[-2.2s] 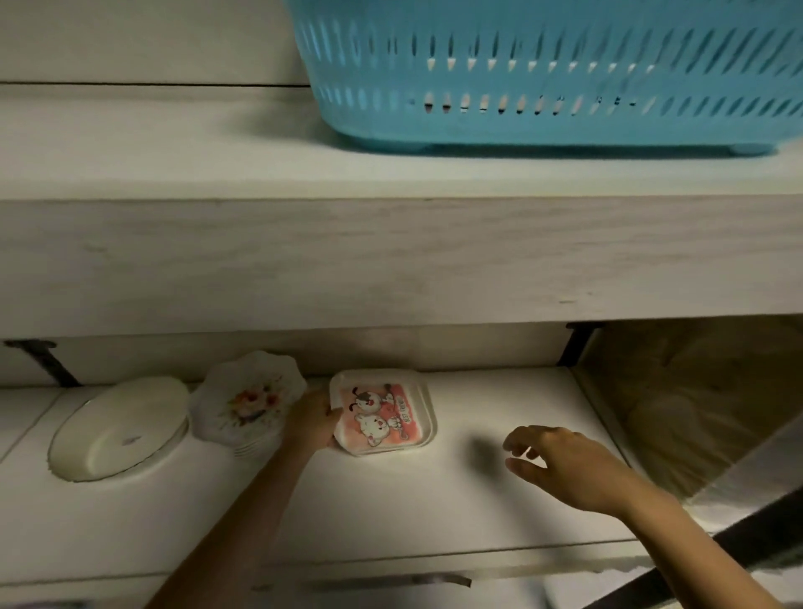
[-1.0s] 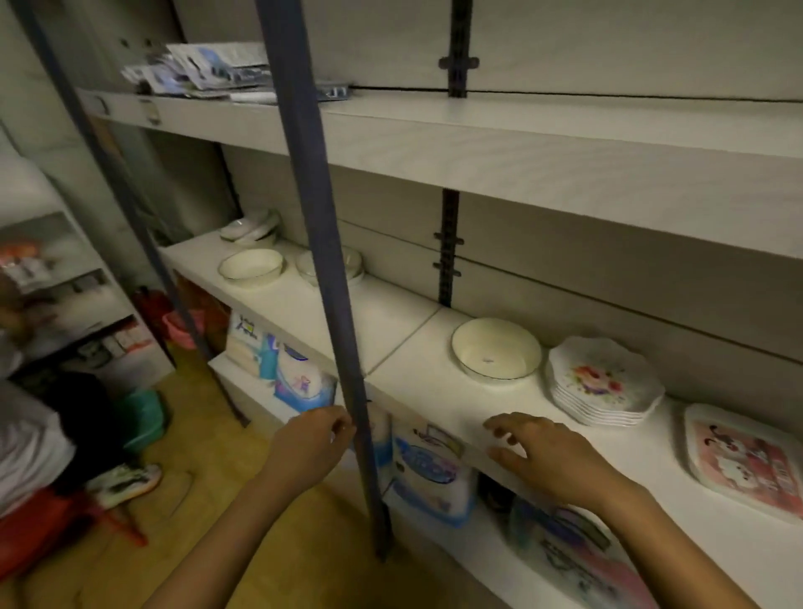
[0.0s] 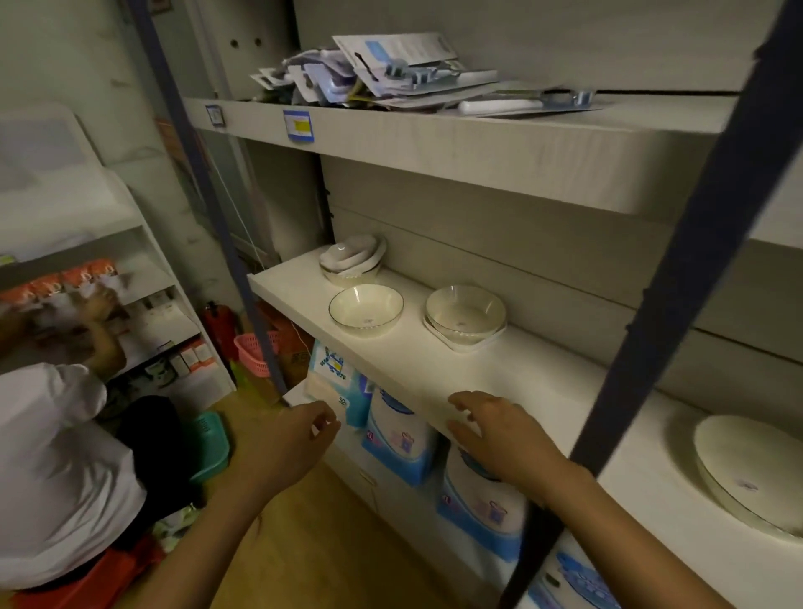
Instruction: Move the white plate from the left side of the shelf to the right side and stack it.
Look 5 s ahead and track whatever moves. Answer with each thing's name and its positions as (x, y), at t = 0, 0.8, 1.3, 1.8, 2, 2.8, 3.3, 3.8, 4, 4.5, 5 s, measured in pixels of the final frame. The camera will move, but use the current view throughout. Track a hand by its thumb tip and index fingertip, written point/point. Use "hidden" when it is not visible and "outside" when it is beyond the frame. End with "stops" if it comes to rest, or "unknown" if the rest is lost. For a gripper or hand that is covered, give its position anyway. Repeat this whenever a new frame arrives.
round white dark-rimmed plate: (366, 308) (366, 308) (371, 316) (372, 307) (371, 299) (387, 285) (428, 345) (491, 464) (537, 527) outside outside
round white dark-rimmed plate: (465, 311) (465, 311) (465, 311) (463, 310) (466, 313) (472, 312) (451, 427) outside outside outside outside
left hand: (337, 415)/(338, 412) (346, 296)/(346, 302) (344, 299)/(341, 293) (338, 296)/(337, 301) (337, 288)/(336, 293) (354, 273)/(354, 279) (396, 311)/(388, 316) (447, 396)/(441, 408) (481, 449)/(472, 463) (621, 535)/(602, 547) (745, 512)/(737, 529)
right hand: (446, 411)/(441, 385) (452, 318)/(461, 315) (454, 323)/(468, 326) (475, 318)/(479, 342) (475, 325)/(482, 338) (487, 327)/(481, 346) (462, 504)/(418, 503) outside outside unknown

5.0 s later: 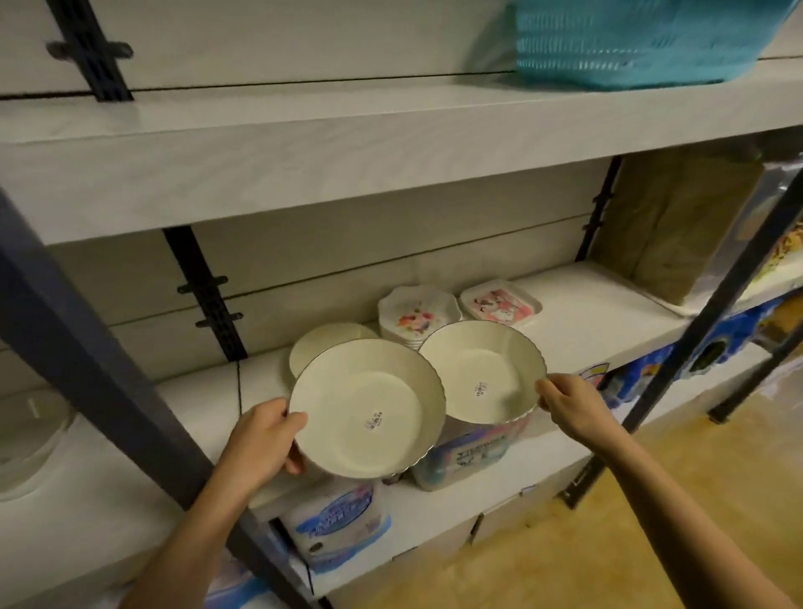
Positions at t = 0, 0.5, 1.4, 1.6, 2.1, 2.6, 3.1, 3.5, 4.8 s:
round white dark-rimmed plate: (368, 408) (314, 370) (322, 347) (329, 347) (336, 351) stops
round white dark-rimmed plate: (483, 372) (383, 321) (386, 326) hidden hidden hidden hidden hidden hidden
left hand: (303, 411)/(310, 423) (265, 391)/(281, 397) (295, 368)/(295, 377) (308, 368)/(303, 378) (336, 377)/(335, 393) (264, 481)/(269, 505) outside outside outside
right hand: (536, 382)/(540, 407) (420, 324)/(429, 339) (433, 344)/(437, 354) (452, 338)/(456, 350) (450, 351)/(454, 363) (368, 404)/(377, 411) (184, 564)/(203, 561) outside (38, 435)/(67, 439)

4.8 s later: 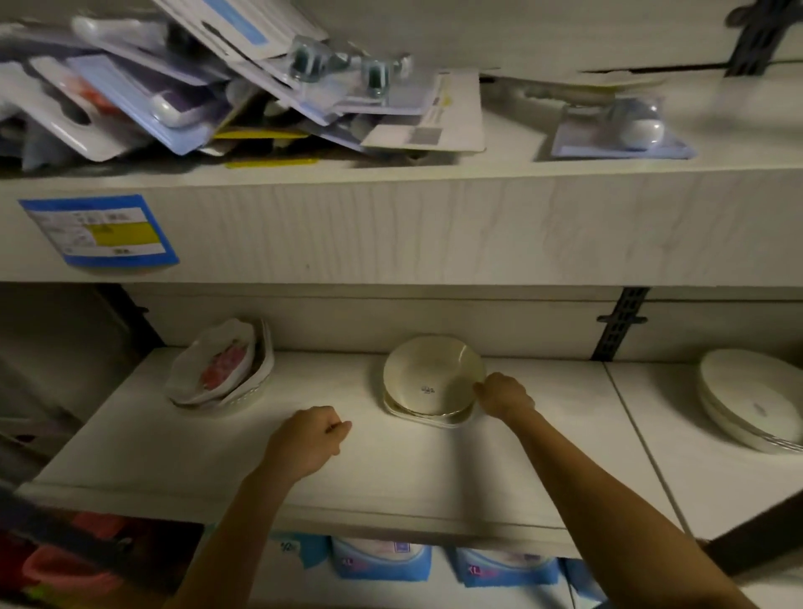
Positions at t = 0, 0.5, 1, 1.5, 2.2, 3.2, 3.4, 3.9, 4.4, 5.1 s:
round white dark-rimmed plate: (433, 374) (501, 400) (527, 435) (538, 452) outside outside outside outside (766, 389) (752, 388)
Happy Easter cartoon square plate: (429, 421) (429, 421) (430, 390) (421, 394) (524, 535) outside outside outside outside outside
left hand: (348, 418)/(340, 438) (394, 385)/(382, 401) (391, 401)/(380, 413) (379, 399)/(370, 415) (457, 557)/(442, 591) outside outside outside outside outside
right hand: (480, 383)/(485, 392) (560, 429)/(560, 457) (587, 464)/(579, 495) (600, 493)/(586, 524) outside outside outside outside outside outside

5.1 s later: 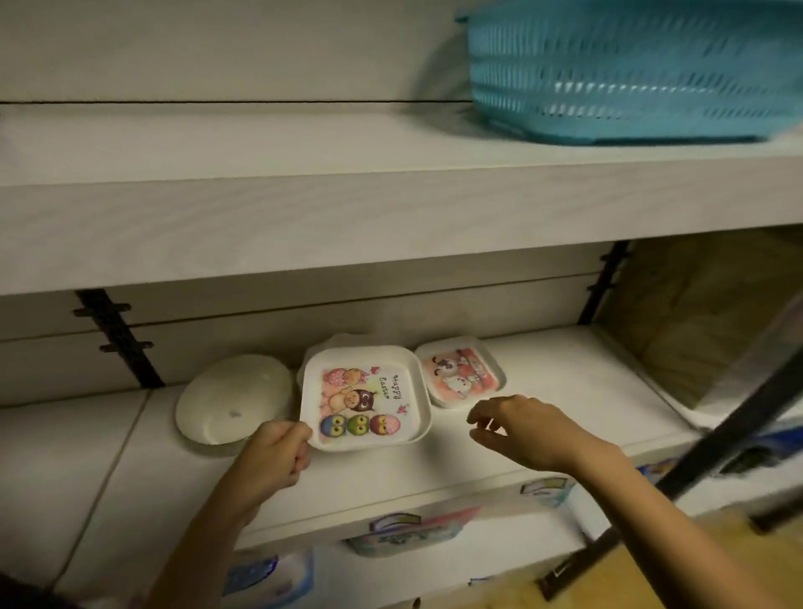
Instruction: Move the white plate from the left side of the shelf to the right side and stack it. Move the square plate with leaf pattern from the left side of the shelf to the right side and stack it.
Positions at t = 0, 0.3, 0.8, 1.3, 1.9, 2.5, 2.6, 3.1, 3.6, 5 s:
Happy Easter cartoon square plate: (365, 397) (439, 375) (456, 367) stops
left hand: (307, 429)/(303, 449) (400, 401)/(407, 413) (431, 382)/(442, 391) (440, 382)/(418, 389) (249, 556)/(222, 555) outside outside outside outside outside
right hand: (466, 426)/(463, 416) (546, 415)/(534, 406) (566, 389)/(553, 382) (542, 384)/(527, 376) (386, 464)/(358, 440) outside outside outside outside outside

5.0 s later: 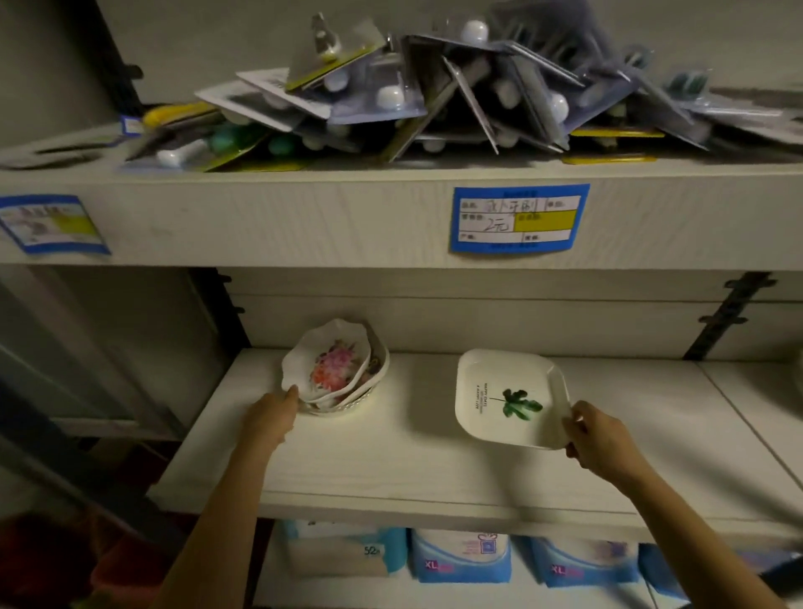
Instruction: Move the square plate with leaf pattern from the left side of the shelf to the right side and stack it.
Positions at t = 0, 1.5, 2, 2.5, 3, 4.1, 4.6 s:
leaf pattern square plate: (513, 399) (650, 501) outside outside outside outside outside
scalloped pink floral plate: (327, 360) (451, 395) (775, 539) outside outside outside outside
left hand: (293, 384)/(283, 412) (394, 385)/(381, 396) (730, 508)/(731, 530) outside outside outside outside
right hand: (563, 417)/(563, 420) (733, 569)/(728, 589) outside unknown

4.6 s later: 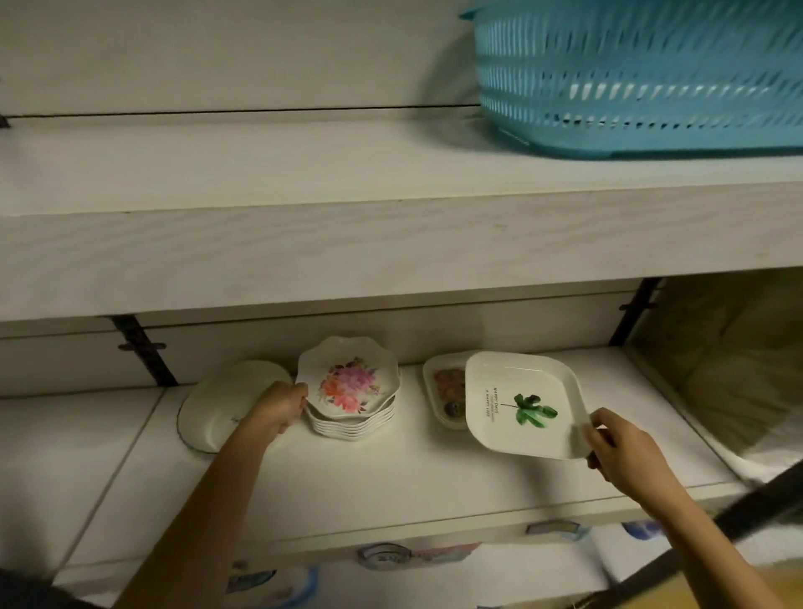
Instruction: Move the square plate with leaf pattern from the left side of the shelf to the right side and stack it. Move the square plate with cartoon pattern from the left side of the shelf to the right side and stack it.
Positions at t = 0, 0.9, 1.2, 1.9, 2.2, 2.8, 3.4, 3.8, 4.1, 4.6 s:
leaf pattern square plate: (527, 406) (474, 381) (473, 383) (468, 389) (468, 389) hidden hidden hidden hidden hidden
left hand: (302, 391)/(301, 405) (288, 392)/(282, 412) (274, 401)/(268, 429) (138, 485)/(129, 501) outside outside outside outside outside outside
right hand: (580, 425)/(576, 432) (519, 378)/(520, 390) (515, 377)/(522, 378) (310, 449)/(310, 421) (110, 544)/(118, 499) outside outside outside outside outside

